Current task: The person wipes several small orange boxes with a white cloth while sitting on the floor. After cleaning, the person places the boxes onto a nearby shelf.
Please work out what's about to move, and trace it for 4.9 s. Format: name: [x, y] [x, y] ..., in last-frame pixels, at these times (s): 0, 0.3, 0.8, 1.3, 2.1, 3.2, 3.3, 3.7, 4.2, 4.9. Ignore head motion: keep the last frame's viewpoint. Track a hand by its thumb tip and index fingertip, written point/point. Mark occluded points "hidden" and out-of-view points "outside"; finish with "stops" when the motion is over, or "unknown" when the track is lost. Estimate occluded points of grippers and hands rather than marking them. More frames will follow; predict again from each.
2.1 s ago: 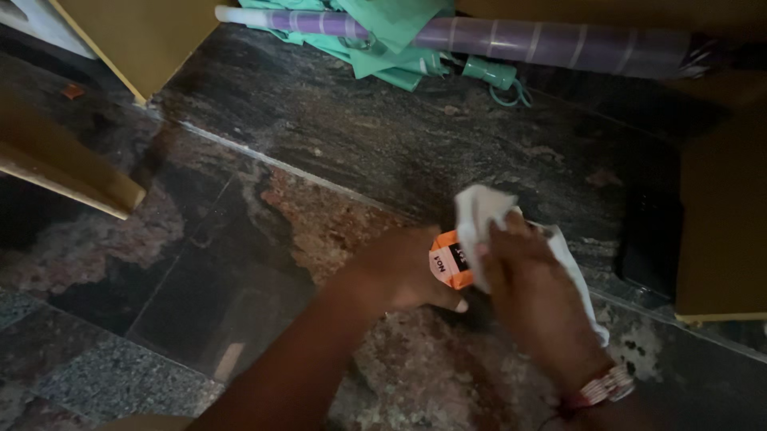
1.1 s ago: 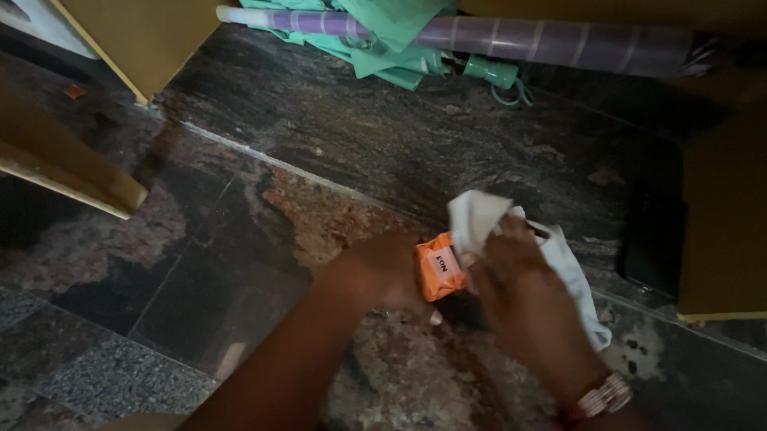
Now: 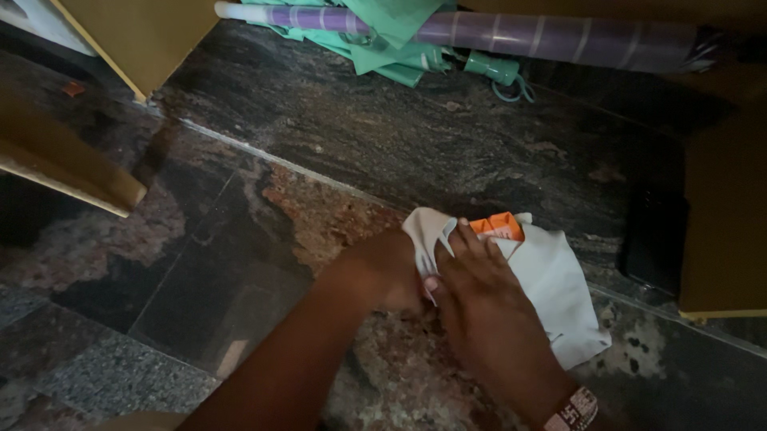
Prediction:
orange soap multipack: [485, 237] [460, 258] [460, 259] [457, 259] [461, 257] [455, 257] [487, 233] [447, 261] [446, 261] [455, 261]
white cloth: [527, 275] [516, 239] [518, 239] [518, 242] [517, 240] [523, 254] [525, 274] [528, 262] [529, 264] [513, 249]
left hand: [420, 317]/[418, 288] [424, 320]/[420, 269] [422, 318]/[417, 268] [428, 323]/[418, 271] [430, 321]/[418, 272] [426, 323]/[415, 271] [423, 317]/[416, 285] [427, 328]/[420, 278] [422, 324]/[412, 279] [426, 326]/[414, 274]
right hand: [432, 285]/[442, 260] [483, 246]/[496, 260] [482, 245]/[504, 223] [469, 246]/[500, 217] [484, 239]/[500, 246] [468, 247]/[484, 227] [434, 283]/[443, 280] [456, 268]/[474, 273] [453, 277]/[468, 273] [469, 249]/[497, 254]

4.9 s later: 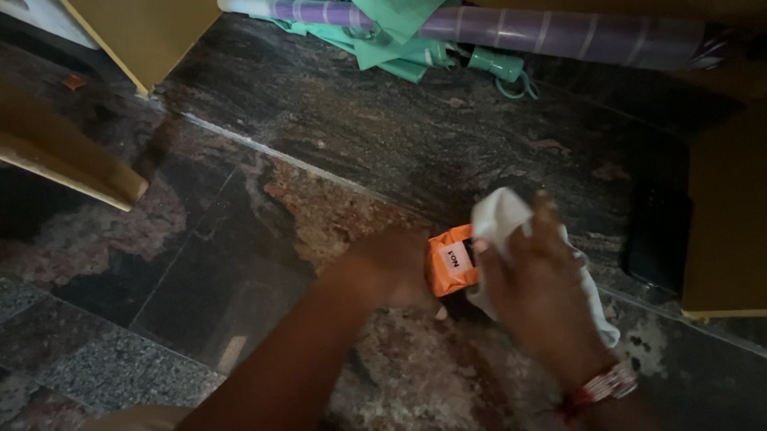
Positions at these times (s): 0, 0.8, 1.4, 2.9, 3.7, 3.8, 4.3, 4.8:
orange soap multipack: [465, 256] [499, 230] [453, 261] [470, 253] [472, 254] [472, 254] [475, 248] [479, 249]
white cloth: [525, 245] [539, 276] [525, 260] [517, 269] [504, 275] [498, 272] [495, 274] [510, 282]
left hand: [434, 323]/[422, 268] [433, 311]/[430, 283] [434, 326]/[422, 282] [438, 326]/[417, 282] [443, 324]/[425, 270] [439, 326]/[421, 282] [447, 328]/[433, 257] [467, 306]/[446, 268]
right hand: [479, 245]/[507, 249] [430, 281]/[450, 277] [473, 262]/[489, 248] [519, 239]/[535, 260] [510, 251]/[518, 236] [501, 266]/[501, 253] [486, 289]/[483, 259] [511, 274]/[517, 251]

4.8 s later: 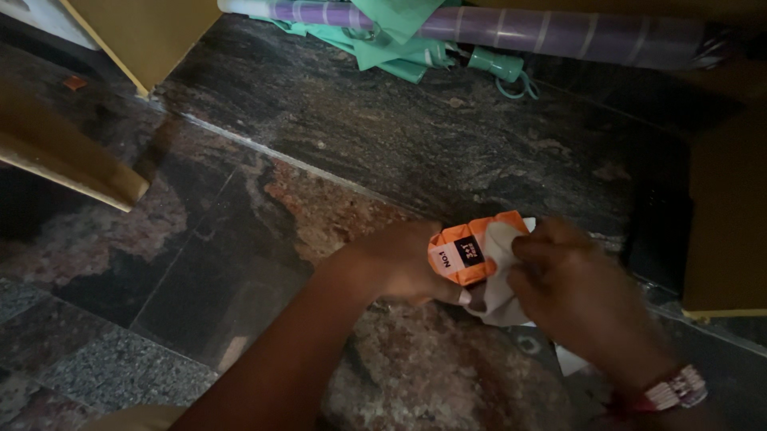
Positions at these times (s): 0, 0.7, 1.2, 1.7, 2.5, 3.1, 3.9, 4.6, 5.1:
orange soap multipack: [475, 249] [473, 249] [473, 247] [469, 251] [493, 354] [493, 354] [493, 354] [493, 354] [510, 285]
white cloth: [503, 278] [492, 276] [492, 285] [501, 287] outside hidden hidden hidden [716, 374]
left hand: [464, 307]/[443, 270] [451, 303]/[442, 260] [451, 298]/[439, 258] [451, 297]/[441, 257] [434, 261]/[412, 219] [452, 230]/[425, 169] [381, 122]/[361, 113] [393, 174]/[349, 139] [433, 284]/[422, 252]
right hand: [507, 275]/[513, 253] [493, 302]/[484, 288] [505, 287]/[504, 280] [499, 254]/[504, 231] [503, 296]/[522, 254] [586, 303]/[577, 283] [628, 274]/[662, 205] [544, 269]/[547, 229] [591, 227]/[612, 228]

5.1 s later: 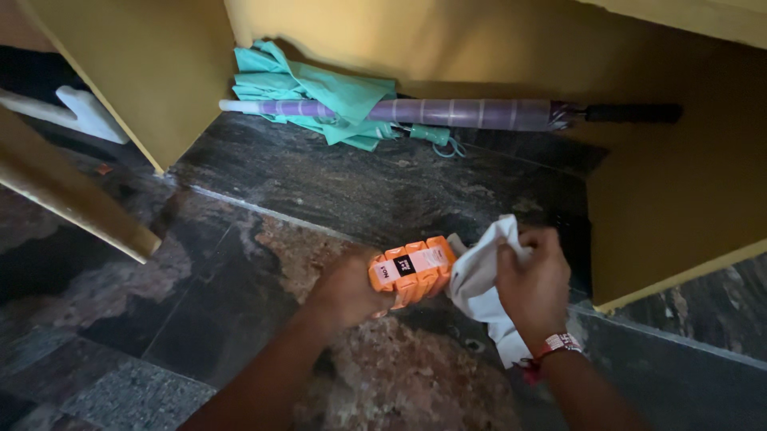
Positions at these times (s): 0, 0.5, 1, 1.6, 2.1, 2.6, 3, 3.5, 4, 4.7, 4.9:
orange soap multipack: [412, 271] [411, 286] [401, 291] [404, 291] [404, 292] [400, 295] [407, 292] [400, 295] [399, 298] [410, 292] [410, 296]
white cloth: [484, 283] [560, 285] [472, 307] [470, 310] [471, 309] [475, 311] [459, 319] [471, 322] [458, 328] [461, 331] [462, 325]
left hand: [390, 300]/[381, 278] [385, 318]/[375, 271] [381, 307]/[383, 251] [384, 313]/[371, 271] [385, 316]/[369, 274] [385, 316]/[374, 282] [382, 321]/[371, 280] [385, 310]/[368, 275] [386, 315]/[371, 288] [382, 313]/[389, 265] [381, 306]/[392, 255]
right hand: [502, 244]/[520, 243] [617, 220]/[632, 204] [442, 303]/[422, 256] [448, 298]/[435, 255] [443, 302]/[428, 257] [447, 303]/[416, 262] [460, 300]/[450, 257] [432, 294]/[421, 259] [432, 301]/[417, 266] [412, 321]/[396, 276] [413, 330]/[395, 292]

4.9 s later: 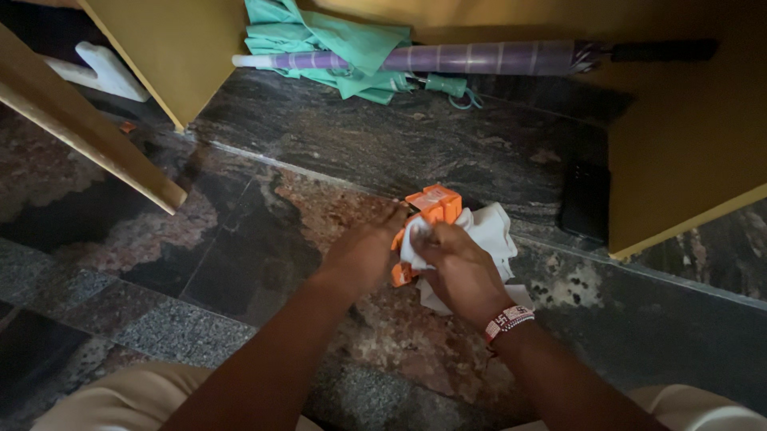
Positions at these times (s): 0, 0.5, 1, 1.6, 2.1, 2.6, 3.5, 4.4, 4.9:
white cloth: [475, 244] [473, 247] [502, 244] [501, 243] [492, 242] [491, 241] [490, 244] [501, 242] [503, 246]
left hand: [395, 251]/[406, 203] [398, 254]/[403, 207] [400, 251]/[406, 201] [390, 252]/[400, 211] [385, 256]/[391, 211] [391, 257]/[396, 211] stops
right hand: [426, 274]/[409, 238] [450, 244]/[439, 211] [452, 266]/[441, 246] [453, 270]/[440, 249] [448, 284]/[435, 259] [438, 275]/[426, 254] [462, 236]/[457, 209] [457, 268]/[445, 246] [458, 269]/[445, 255]

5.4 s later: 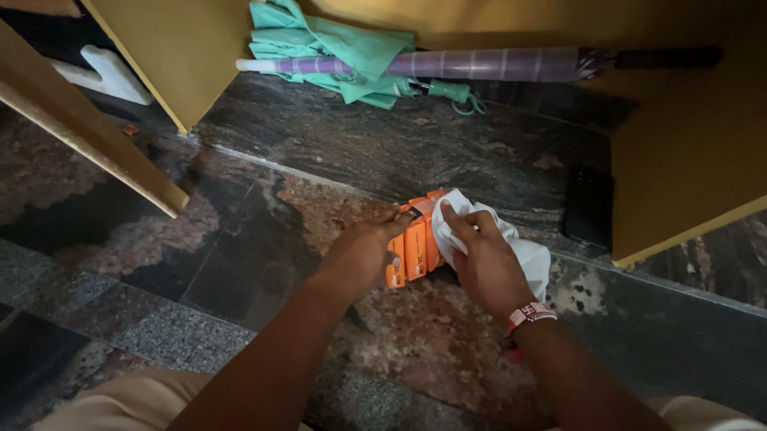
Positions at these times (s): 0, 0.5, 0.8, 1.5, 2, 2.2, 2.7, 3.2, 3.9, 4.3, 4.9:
white cloth: [491, 242] [505, 247] [478, 240] [489, 257] [484, 255] [492, 250] [484, 242] [497, 254] [472, 243] [466, 228] [466, 231]
right hand: [457, 252]/[444, 205] [461, 275]/[451, 255] [446, 253]/[439, 221] [432, 290]/[415, 272] [435, 296]/[416, 269] [435, 271]/[421, 248] [451, 259]/[432, 240] [464, 265]/[437, 246] [462, 243]/[446, 219] [471, 233]/[462, 207] [472, 234]/[461, 207]

